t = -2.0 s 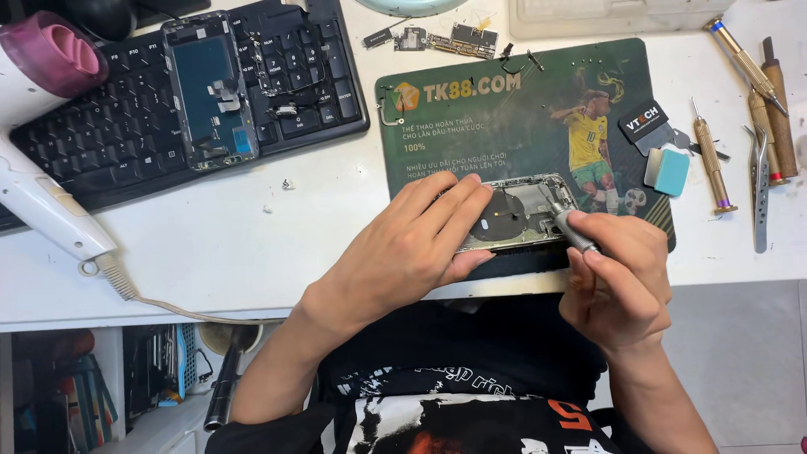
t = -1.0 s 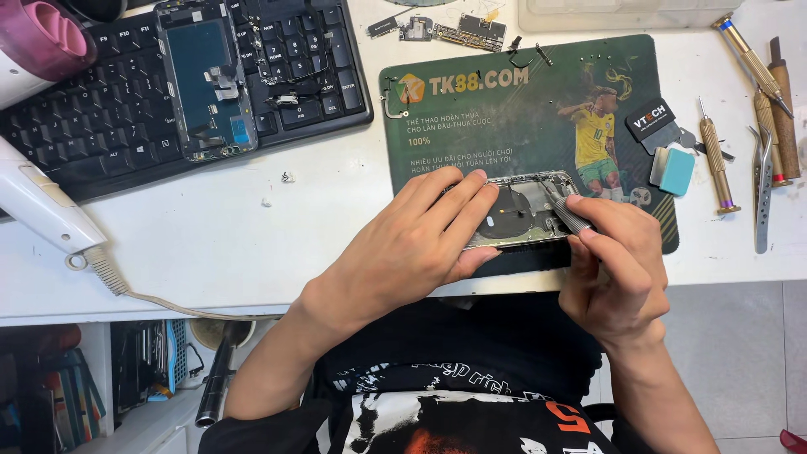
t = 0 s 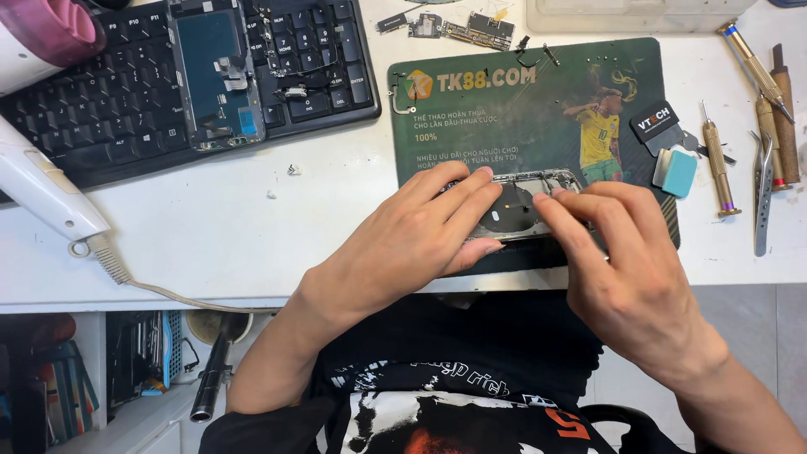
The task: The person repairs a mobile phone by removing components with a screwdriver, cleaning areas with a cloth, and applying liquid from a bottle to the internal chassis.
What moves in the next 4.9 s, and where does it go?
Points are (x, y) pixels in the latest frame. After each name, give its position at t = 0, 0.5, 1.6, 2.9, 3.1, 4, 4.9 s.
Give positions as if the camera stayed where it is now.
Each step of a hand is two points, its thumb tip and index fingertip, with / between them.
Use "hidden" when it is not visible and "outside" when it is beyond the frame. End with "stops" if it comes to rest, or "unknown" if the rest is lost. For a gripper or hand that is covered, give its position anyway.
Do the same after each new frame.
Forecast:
thick gray precision screwdriver: (574, 216) (578, 208) (571, 206) (568, 204) (572, 204) (569, 202) (604, 211)
right hand: (574, 219)/(538, 195) (573, 197)/(564, 178) (568, 201)/(552, 183) (548, 208)/(550, 173) (593, 217)/(531, 187) (558, 207)/(562, 170) (592, 213)/(613, 187)

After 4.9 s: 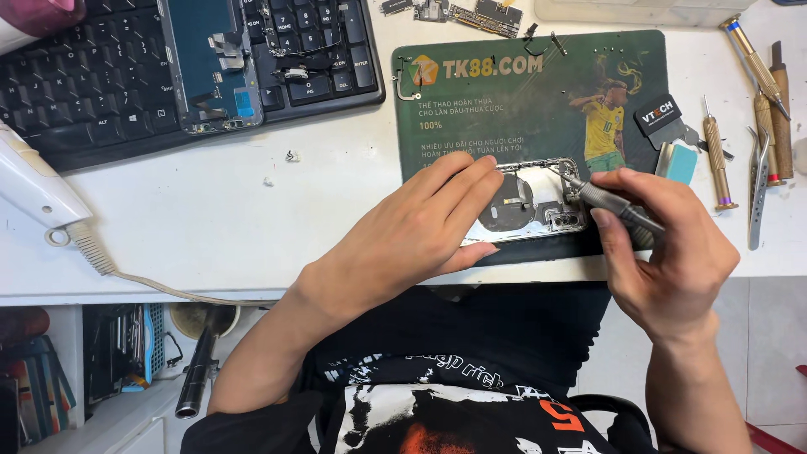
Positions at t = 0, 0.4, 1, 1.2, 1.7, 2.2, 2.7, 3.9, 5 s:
thick gray precision screwdriver: (610, 204) (618, 204) (609, 202) (628, 189) (610, 142) (610, 145) (592, 217) (566, 216) (566, 207)
left hand: (490, 243)/(491, 179) (487, 244)/(492, 177) (481, 246)/(489, 180) (481, 246)/(488, 180) (481, 248)/(487, 182) (482, 248)/(486, 182) (501, 233)/(499, 173) stops
right hand: (598, 206)/(620, 181) (603, 205)/(626, 184) (600, 203)/(617, 182) (610, 183)/(621, 178) (588, 149)/(553, 101) (591, 151)/(579, 108) (573, 218)/(614, 226) (554, 226)/(546, 213) (544, 221)/(547, 187)

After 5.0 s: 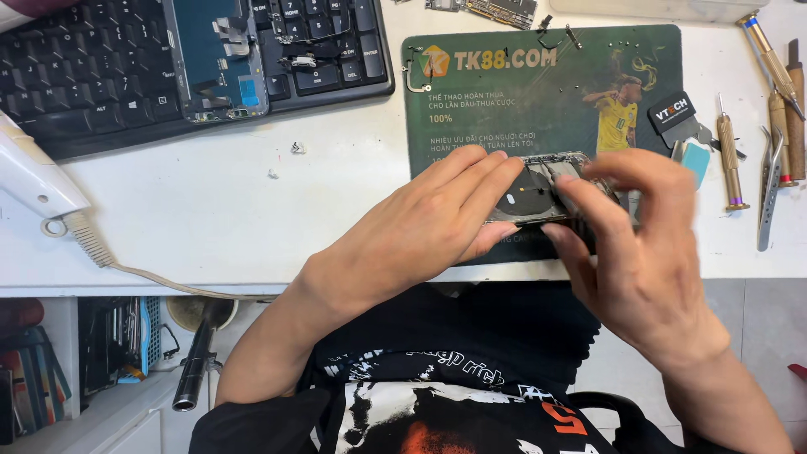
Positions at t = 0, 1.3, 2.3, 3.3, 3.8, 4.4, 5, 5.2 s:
thick gray precision screwdriver: (581, 203) (580, 196) (611, 140) (631, 197) (570, 207) (564, 205) (560, 204) (567, 209)
left hand: (510, 227)/(510, 166) (509, 225)/(509, 164) (495, 242)/(502, 174) (505, 234)/(513, 160) (511, 221)/(510, 151) stops
right hand: (558, 217)/(562, 182) (569, 215)/(586, 171) (601, 143)/(600, 114) (592, 187)/(628, 178) (567, 222)/(585, 226) (562, 220)/(575, 220) (563, 232)/(561, 223) (571, 234)/(576, 227)

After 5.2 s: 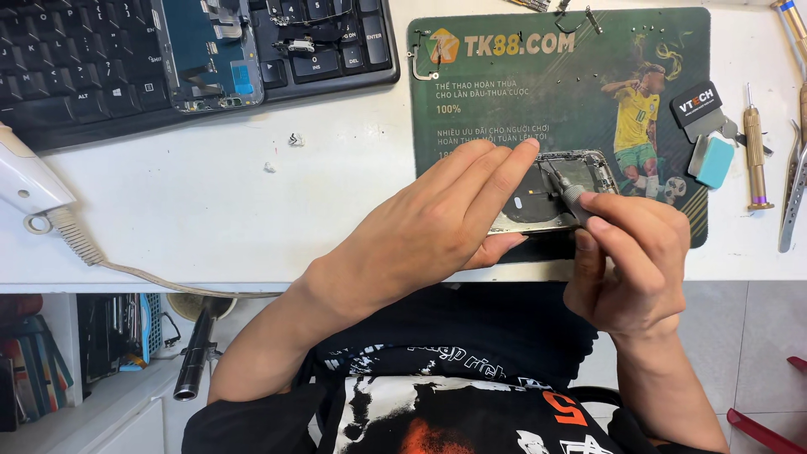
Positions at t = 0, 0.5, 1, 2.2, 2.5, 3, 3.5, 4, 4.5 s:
thick gray precision screwdriver: (583, 211) (576, 207) (565, 206) (563, 202) (564, 199) (564, 205) (570, 201) (574, 203) (673, 196)
left hand: (521, 226)/(523, 147) (520, 227)/(524, 148) (514, 226)/(522, 147) (510, 220)/(515, 163) (512, 220)/(514, 163) (512, 223)/(516, 161) (513, 223)/(516, 159) (514, 223)/(517, 159) (500, 240)/(512, 169)
right hand: (586, 237)/(593, 230) (573, 232)/(573, 224) (545, 216)/(554, 205) (556, 214)/(533, 181) (561, 212)/(541, 178) (535, 233)/(556, 173) (571, 208)/(555, 175) (549, 220)/(573, 170) (650, 194)/(684, 175)

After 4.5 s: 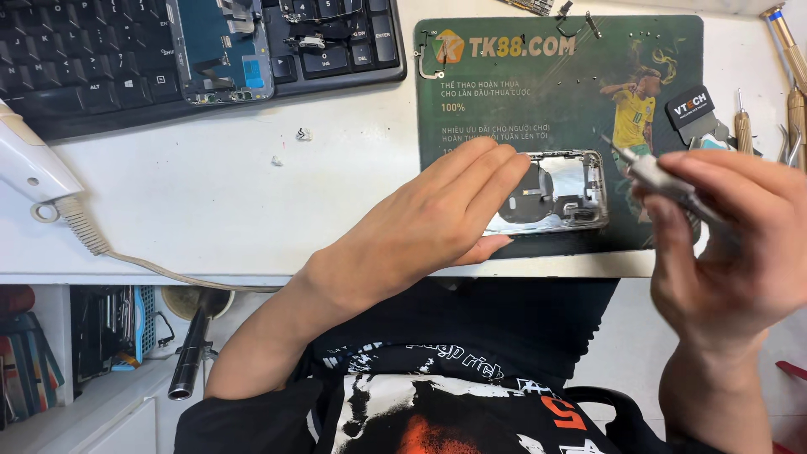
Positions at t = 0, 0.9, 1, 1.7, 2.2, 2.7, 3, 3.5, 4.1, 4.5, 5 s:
thick gray precision screwdriver: (672, 189) (620, 130) (633, 126) (677, 179) (690, 157) (758, 152) stops
left hand: (504, 235)/(517, 164) (491, 235)/(512, 161) (491, 235)/(512, 162) (483, 239)/(518, 152) (487, 244)/(504, 146) (484, 249)/(524, 161) (490, 253)/(521, 148) (491, 259)/(510, 137) (511, 254)/(497, 135) (494, 263)/(511, 139) (495, 264)/(513, 141)
right hand: (650, 188)/(683, 169) (599, 161)/(558, 95) (620, 161)/(584, 89) (653, 162)/(657, 141) (680, 150)/(683, 130) (738, 158)/(757, 132) (733, 157)/(748, 134) (726, 162)/(725, 143) (682, 174)/(678, 158) (534, 222)/(544, 202) (541, 207)/(542, 202)

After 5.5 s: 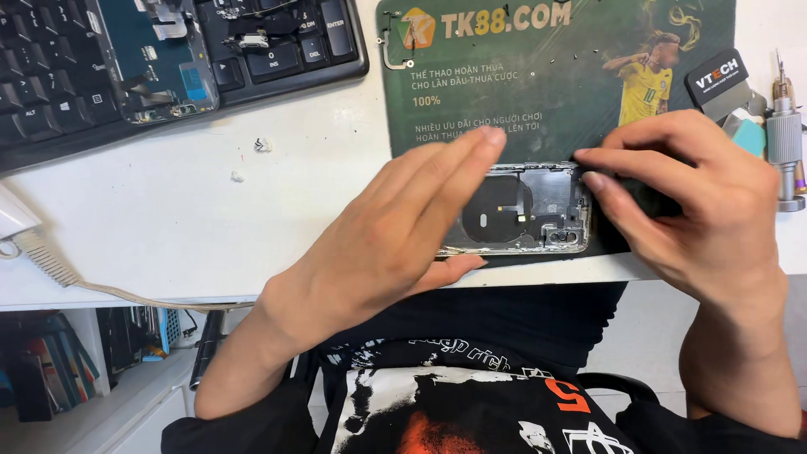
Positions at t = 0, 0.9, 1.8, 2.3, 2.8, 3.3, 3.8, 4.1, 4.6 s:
opened phone chassis: (493, 209) (527, 232) (493, 217) (494, 212) stops
squeeze bottle with blue nozzle: hidden hidden hidden hidden hidden (637, 244) (639, 245) (637, 247) (620, 241)
left hand: (481, 260)/(492, 151) (514, 252)/(535, 199) (508, 262)/(500, 168) (512, 258)/(496, 164) (519, 254)/(496, 156) (526, 252)/(501, 149) stops
right hand: (589, 165)/(579, 155) (621, 198)/(603, 200) (745, 147)/(731, 140) unknown

